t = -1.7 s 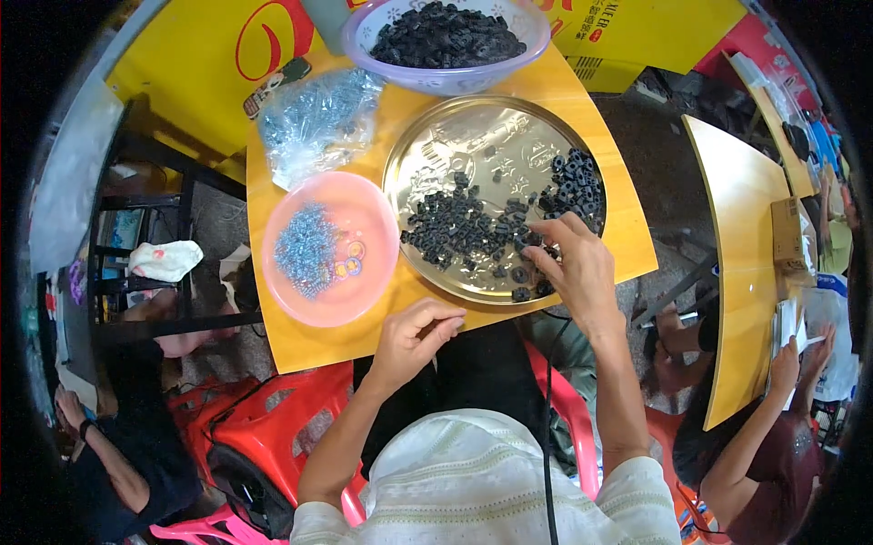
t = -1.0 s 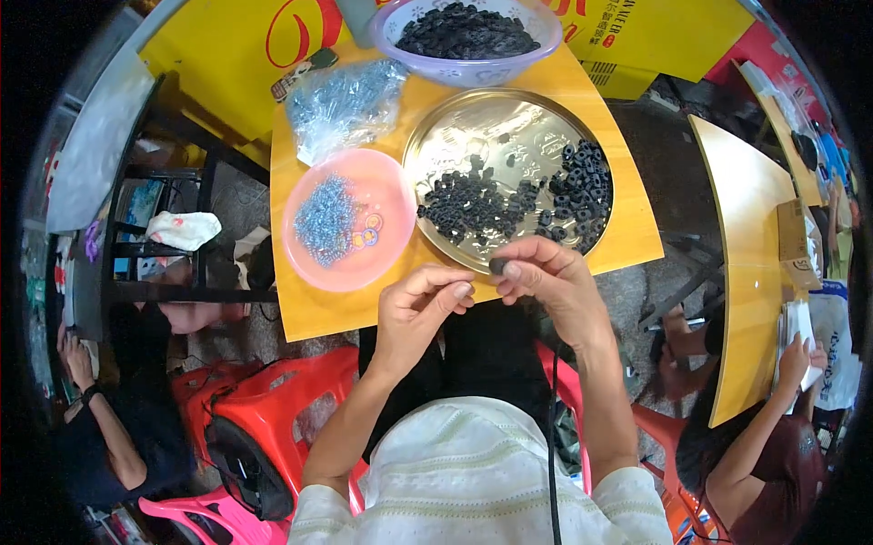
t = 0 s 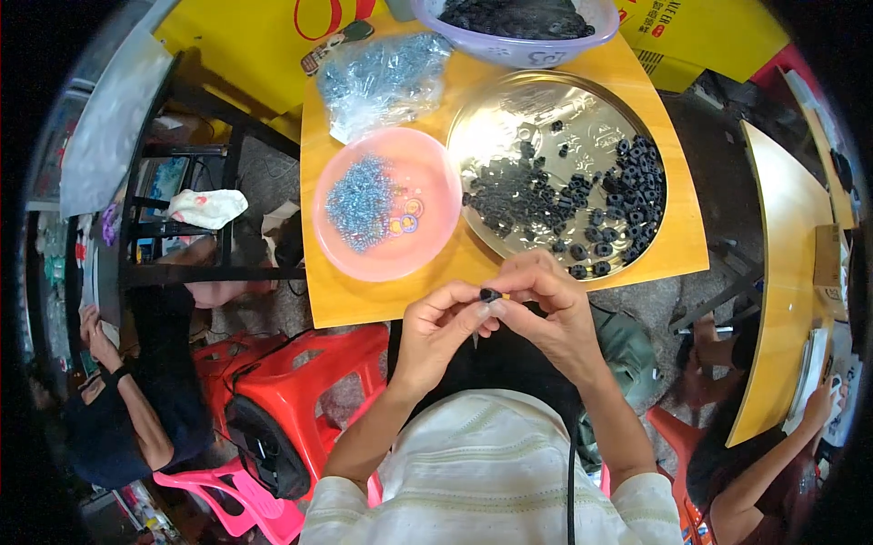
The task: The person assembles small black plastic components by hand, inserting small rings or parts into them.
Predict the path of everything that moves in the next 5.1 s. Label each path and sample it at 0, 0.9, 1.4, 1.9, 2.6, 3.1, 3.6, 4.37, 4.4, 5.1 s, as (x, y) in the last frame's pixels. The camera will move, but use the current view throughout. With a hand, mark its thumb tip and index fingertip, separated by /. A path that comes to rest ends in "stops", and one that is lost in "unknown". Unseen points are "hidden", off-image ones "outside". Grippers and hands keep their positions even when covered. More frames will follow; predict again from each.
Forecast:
black plastic cord-lock housing: (488, 294) (488, 267) (481, 266) (485, 281) (487, 284) (480, 290) (509, 271) (581, 240) (581, 240) (527, 288)
small metal spring: hidden (406, 195) (449, 253) (458, 278) (457, 276) (468, 290) hidden hidden hidden hidden
left hand: (484, 311)/(490, 298) (396, 207)/(397, 196) (436, 258)/(441, 244) (451, 286)/(448, 272) (448, 280)/(447, 267) (460, 299)/(461, 282) (488, 286)/(501, 260) (559, 154)/(557, 142) (560, 153)/(557, 141) (484, 291)/(489, 275)
right hand: (496, 309)/(493, 288) (495, 276)/(490, 267) (491, 278)/(483, 261) (494, 295)/(487, 280) (500, 295)/(489, 281) (495, 301)/(484, 286) (521, 279)/(506, 266) (588, 252)/(585, 238) (589, 252)/(586, 237) (536, 301)/(532, 279)

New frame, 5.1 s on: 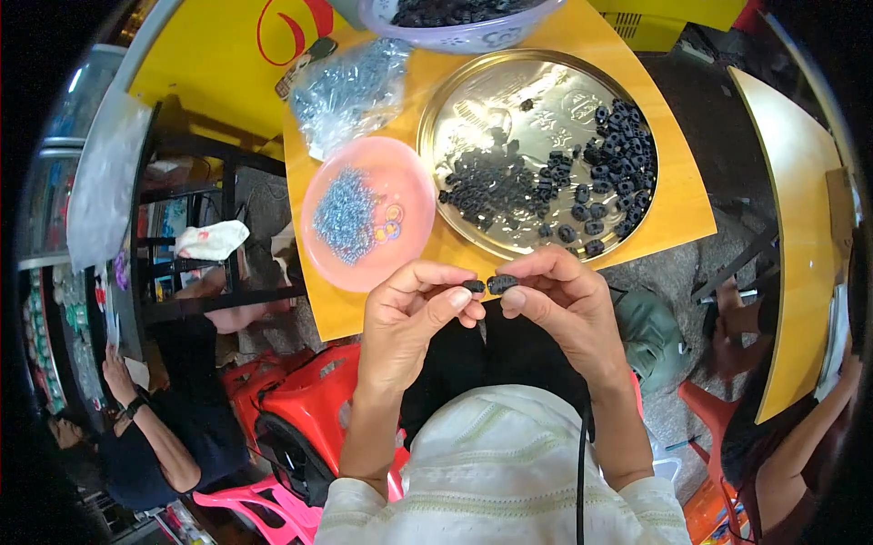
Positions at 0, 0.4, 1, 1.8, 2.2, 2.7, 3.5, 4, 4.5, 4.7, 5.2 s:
black plastic cord-lock housing: (502, 283) (476, 311) (473, 313) (473, 300) (468, 314) (470, 335) hidden hidden hidden hidden hidden
small black plastic plunger: (473, 286) (456, 310) (456, 314) (455, 316) (454, 316) hidden hidden hidden hidden hidden hidden
left hand: (458, 292)/(463, 275) (441, 314)/(444, 299) (441, 316)/(444, 305) (457, 312)/(461, 298) (434, 313)/(445, 301) (449, 331)/(460, 327) (492, 302)/(493, 292) (488, 301)/(491, 292) (491, 312)/(495, 302) stops
right hand: (513, 297)/(506, 273) (490, 318)/(480, 298) (486, 320)/(476, 305) (485, 308)/(479, 295) (481, 321)/(472, 309) (479, 341)/(474, 331) outside (489, 14)/outside (453, 9)/outside (444, 1)/outside outside

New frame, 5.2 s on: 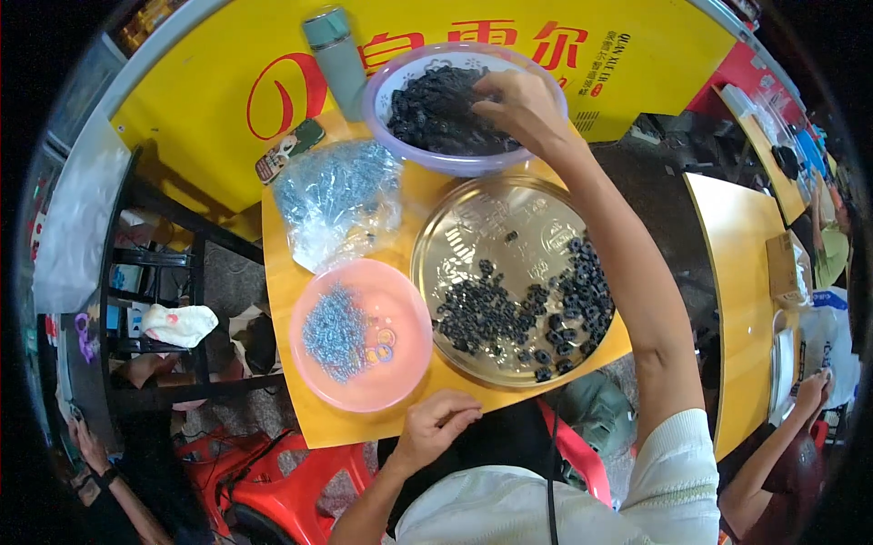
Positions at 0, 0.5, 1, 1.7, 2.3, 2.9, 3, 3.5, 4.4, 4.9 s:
black plastic cord-lock housing: hidden hidden hidden hidden hidden (567, 275) (566, 318) (515, 422) (462, 432) (489, 389)
left hand: (473, 415)/(475, 407) (462, 401)/(467, 395) (456, 399)/(460, 393) (462, 401)/(468, 394) (463, 400)/(468, 394) (463, 400)/(467, 395) (461, 399)/(465, 394) (469, 430)/(475, 422) (444, 437)/(450, 428) (359, 361)/(366, 330)
right hand: (477, 106)/(483, 88) (603, 309)/(602, 283) (593, 287)/(594, 265) (591, 279)/(595, 253) (583, 234)/(583, 223) (576, 276)/(574, 264) (574, 325)/(569, 304) (519, 434)/(519, 410) (469, 436)/(466, 422) (492, 395)/(496, 381)

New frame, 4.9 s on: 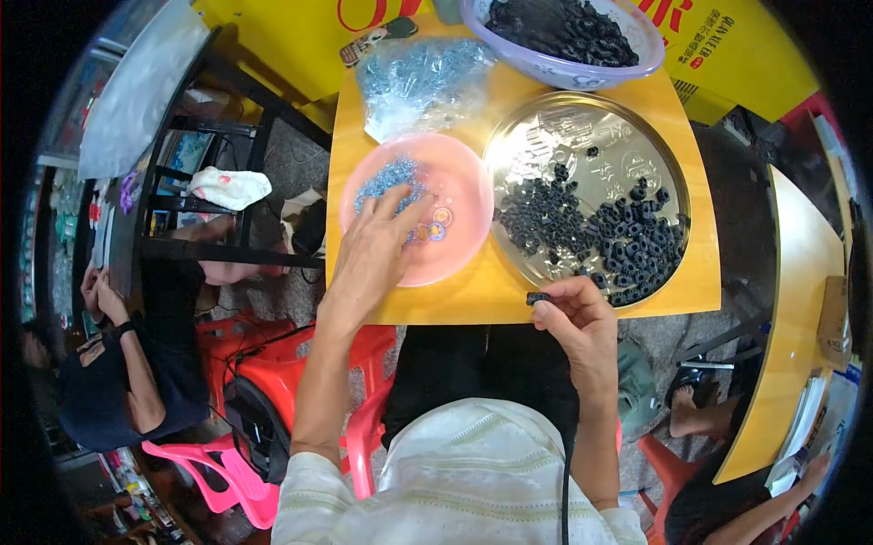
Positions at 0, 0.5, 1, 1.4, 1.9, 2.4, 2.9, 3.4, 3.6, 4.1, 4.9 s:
black plastic cord-lock housing: (539, 298) (553, 305) (558, 308) stops
left hand: (410, 235)/(426, 203) (415, 214)/(423, 200) (394, 207)/(407, 188) (410, 220)/(422, 202) (444, 220)/(442, 208) (423, 209)/(425, 193) (425, 232)/(432, 217) (427, 214)/(423, 202) (424, 222)/(424, 211) (433, 217)/(434, 206) (440, 196)/(437, 184)
right hand: (540, 305)/(548, 292) (556, 314)/(562, 301) (562, 317)/(568, 305) (563, 319)/(569, 306) unknown

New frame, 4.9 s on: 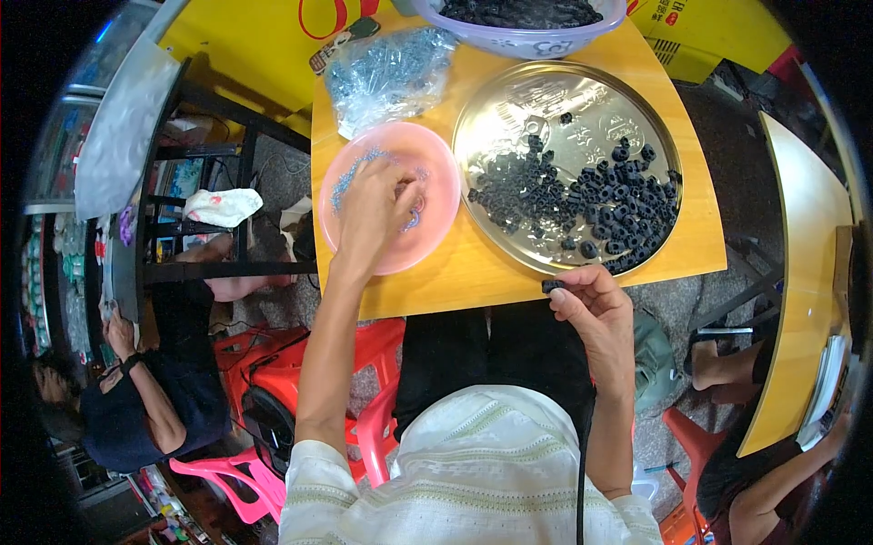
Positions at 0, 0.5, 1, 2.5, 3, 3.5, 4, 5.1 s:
black plastic cord-lock housing: (552, 286) (554, 284) (554, 285) (554, 285) (555, 285) (555, 288) (561, 306) (540, 348)
left hand: (416, 186)/(412, 175) (409, 195)/(407, 185) (417, 181)/(415, 170) (392, 169)/(392, 163) (395, 174)/(399, 158) (423, 185)/(423, 176) (462, 253)/(459, 222) (508, 372)/(505, 359)
right hand: (556, 294)/(562, 280) (559, 292)/(564, 278) (560, 292)/(565, 278) (558, 292)/(563, 279) (561, 292)/(566, 279) (561, 296)/(565, 281) (568, 315)/(571, 296) (550, 351)/(555, 332)

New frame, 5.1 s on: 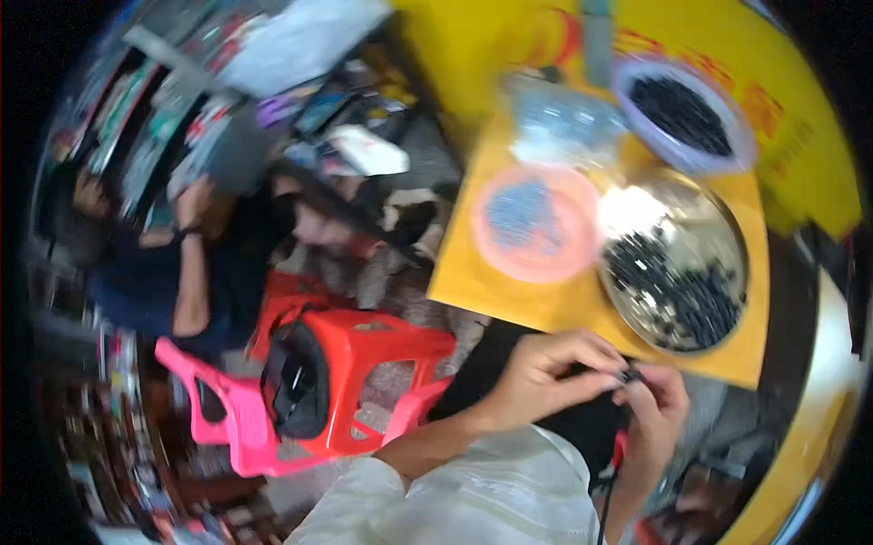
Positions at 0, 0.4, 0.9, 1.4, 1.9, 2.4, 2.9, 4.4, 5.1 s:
black plastic cord-lock housing: (629, 376) (623, 386) (626, 429) (705, 421) (713, 389) (717, 396) (640, 350) (599, 349) (592, 383)
small black plastic plunger: hidden hidden hidden hidden hidden hidden (613, 330) hidden (581, 379)
left hand: (604, 385)/(612, 370) (601, 394)/(604, 378) (601, 446)/(614, 428) (601, 351)/(607, 339) (669, 222)/(670, 217) (675, 220)/(679, 216) (606, 326)/(612, 317) (583, 352)/(591, 344) (575, 372)/(584, 367)
right hand: (629, 385)/(637, 372) (631, 390)/(635, 385) (627, 436)/(633, 424) (708, 427)/(707, 420) (715, 396)/(716, 391) (719, 402)/(719, 396) (642, 361)/(649, 347) (606, 355)/(604, 350) (598, 390)/(596, 379)

